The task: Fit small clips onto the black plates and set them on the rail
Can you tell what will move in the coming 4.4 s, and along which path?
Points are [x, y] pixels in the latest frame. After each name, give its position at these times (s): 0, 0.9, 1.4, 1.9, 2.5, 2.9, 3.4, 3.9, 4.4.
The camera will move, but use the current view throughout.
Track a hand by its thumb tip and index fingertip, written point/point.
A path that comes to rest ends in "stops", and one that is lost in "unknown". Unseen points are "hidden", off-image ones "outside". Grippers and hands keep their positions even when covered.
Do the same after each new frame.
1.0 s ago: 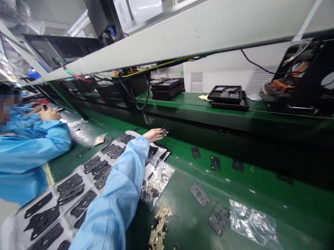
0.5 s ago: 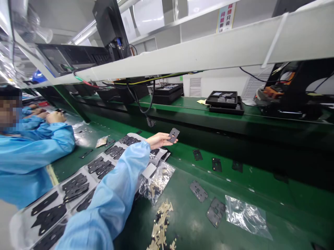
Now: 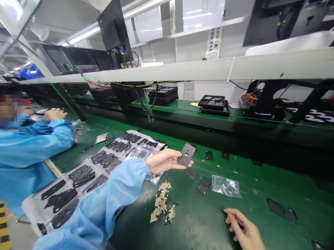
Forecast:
black plastic plate: [186, 155] [176, 239] [170, 203] [171, 201] [199, 222] [206, 209] [203, 212] stops
small black and gold clip: hidden hidden hidden hidden hidden [222, 212] [216, 214] [216, 219] [216, 219]
left hand: [182, 154]/[190, 158] [181, 226]/[188, 214] [173, 206]/[174, 202] [175, 205]/[176, 204] [213, 230]/[215, 227] [221, 213]/[219, 217] [216, 217]/[216, 224] [212, 220]/[212, 225] [212, 219]/[212, 225]
right hand: [230, 215]/[226, 212] [184, 245]/[179, 237] unknown

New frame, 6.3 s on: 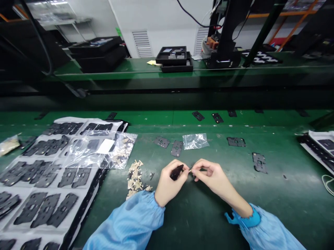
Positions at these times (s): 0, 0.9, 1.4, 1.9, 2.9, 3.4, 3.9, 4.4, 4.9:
black plastic plate: [176, 172] [186, 180] [182, 182] [172, 167] [176, 158] [178, 159] [179, 160] [180, 162] [183, 165]
small black and gold clip: [190, 171] [197, 163] [192, 170] [190, 166] [185, 168] [185, 167] [185, 167] [186, 170] hidden
left hand: [188, 171]/[189, 173] [190, 177]/[193, 178] [188, 177]/[194, 170] [185, 165]/[188, 165] [179, 160]/[177, 154] [181, 163]/[180, 156] [181, 163]/[180, 156] [183, 164]/[182, 157] [187, 167]/[186, 160]
right hand: [192, 171]/[192, 173] [200, 160]/[200, 163] [192, 170]/[191, 171] [194, 166]/[192, 165] [194, 168]/[188, 171] [196, 166]/[188, 167] [197, 165]/[190, 167] [198, 166]/[192, 167] [191, 172]/[191, 173]

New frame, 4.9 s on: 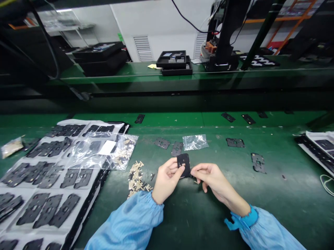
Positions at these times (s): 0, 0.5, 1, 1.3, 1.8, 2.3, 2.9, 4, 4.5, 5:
black plastic plate: [183, 165] [184, 167] [186, 167] [188, 168] [180, 165] [184, 177] [182, 178] [208, 126] stops
black plastic plate: [162, 143] [162, 143] [162, 143] [162, 143] [162, 143] [162, 143] [162, 143] [161, 142] [179, 183] [127, 193]
left hand: [187, 167]/[185, 160] [188, 168]/[186, 161] [187, 168]/[187, 161] [187, 169]/[188, 161] [182, 165]/[183, 163] [185, 170]/[188, 169] [187, 174]/[193, 173] [164, 147]/[165, 138] [185, 187]/[184, 182] [143, 182]/[152, 176]
right hand: [191, 172]/[191, 173] [189, 176]/[192, 175] [192, 175]/[192, 178] [193, 176]/[193, 179] [190, 174]/[187, 168] [194, 173]/[190, 175] [200, 175]/[189, 173] [214, 134]/[209, 132] [188, 174]/[184, 165] [176, 184]/[175, 180]

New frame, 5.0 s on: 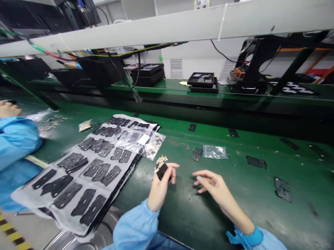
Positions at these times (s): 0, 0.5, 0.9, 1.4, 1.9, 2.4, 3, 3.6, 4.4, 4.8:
black plastic plate: [162, 172] [164, 179] [155, 175] [183, 190] [172, 178] [171, 178] [198, 171] [198, 170] [199, 170] [200, 173]
small beige clip strip: hidden hidden [163, 167] [193, 176] [190, 185] [199, 179] hidden hidden hidden hidden
left hand: [172, 168]/[178, 167] [171, 182]/[169, 178] [163, 171]/[164, 172] [191, 185]/[197, 183] [184, 176]/[181, 181] [182, 177]/[183, 178] [207, 175]/[208, 179] [207, 175]/[209, 178] [211, 177]/[211, 177] [210, 175]/[211, 178]
right hand: [198, 177]/[195, 176] [206, 172]/[204, 173] [205, 171]/[203, 173] [198, 179]/[194, 180] [192, 182]/[192, 186] [200, 178]/[198, 175] [212, 175]/[210, 177] [211, 176]/[208, 178] [214, 175]/[212, 176] [212, 175]/[212, 179]

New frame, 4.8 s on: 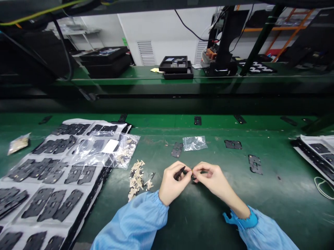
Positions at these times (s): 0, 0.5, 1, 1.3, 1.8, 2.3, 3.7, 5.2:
black plastic plate: [180, 173] [175, 168] [183, 175] [183, 178] [178, 173] [177, 169] [179, 162] [182, 166]
small black and gold clip: [193, 172] [194, 168] [196, 166] [193, 170] [191, 165] [193, 169] [186, 169] hidden
left hand: [191, 172]/[192, 174] [185, 170]/[188, 173] [191, 174]/[191, 174] [191, 175]/[195, 172] [189, 169]/[193, 166] [189, 168]/[191, 167] [184, 163]/[182, 159] [184, 165]/[184, 164]
right hand: [193, 172]/[193, 175] [197, 167]/[196, 167] [196, 165]/[197, 167] [193, 169]/[194, 171] [195, 167]/[192, 165] [196, 168]/[195, 169] [196, 170]/[188, 168] [190, 174]/[188, 171]

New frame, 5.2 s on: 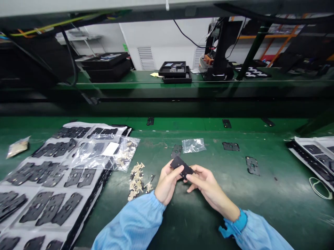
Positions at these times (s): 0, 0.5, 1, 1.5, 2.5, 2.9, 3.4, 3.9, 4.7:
black plastic plate: [182, 167] [184, 175] [183, 177] [187, 180] [210, 119] stops
black plastic plate: [231, 147] [231, 147] [231, 147] [231, 147] [231, 147] [188, 183] [125, 167] [148, 178] [175, 172]
left hand: [183, 166]/[183, 166] [187, 171]/[190, 172] [188, 174]/[192, 175] [194, 182]/[196, 171] [182, 170]/[187, 166] [183, 164]/[197, 176] [140, 165]/[143, 153] [153, 177]/[152, 176] [190, 172]/[190, 175]
right hand: [189, 175]/[187, 172] [192, 175]/[187, 174] [197, 177]/[190, 177] [192, 176]/[187, 175] [231, 151]/[231, 145] [195, 178]/[191, 180] [199, 165]/[194, 163] [193, 167]/[189, 166] [191, 174]/[189, 173]

